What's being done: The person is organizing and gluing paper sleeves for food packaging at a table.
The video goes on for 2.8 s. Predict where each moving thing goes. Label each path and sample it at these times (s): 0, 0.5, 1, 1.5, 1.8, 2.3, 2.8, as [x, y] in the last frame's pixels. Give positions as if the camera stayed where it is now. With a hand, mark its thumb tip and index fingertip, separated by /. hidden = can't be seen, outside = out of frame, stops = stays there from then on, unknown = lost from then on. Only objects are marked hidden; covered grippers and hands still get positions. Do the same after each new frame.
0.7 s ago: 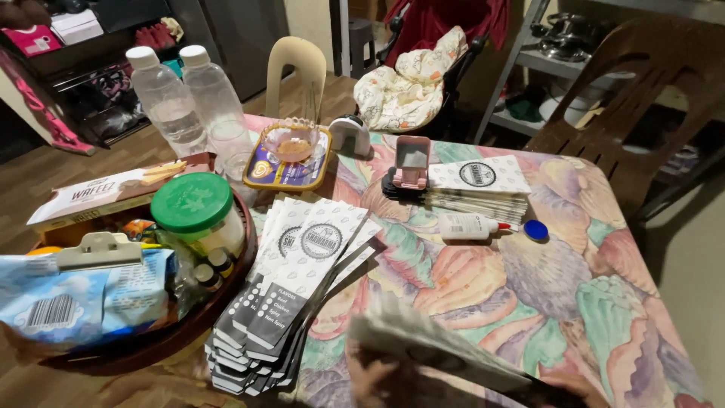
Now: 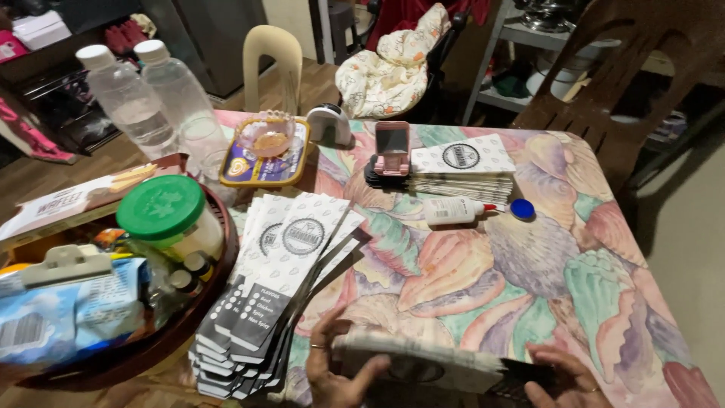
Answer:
left hand: [387, 369]/[341, 308] [384, 362]/[348, 323] [382, 373]/[348, 325] [371, 379]/[348, 327] [352, 383]/[342, 329] [367, 385]/[344, 327] [376, 367]/[352, 325]
right hand: [526, 384]/[536, 354] [553, 397]/[551, 384] [553, 397]/[550, 383] [557, 405]/[555, 394] [568, 407]/[565, 400] outside/[554, 392] [549, 405]/[548, 386]

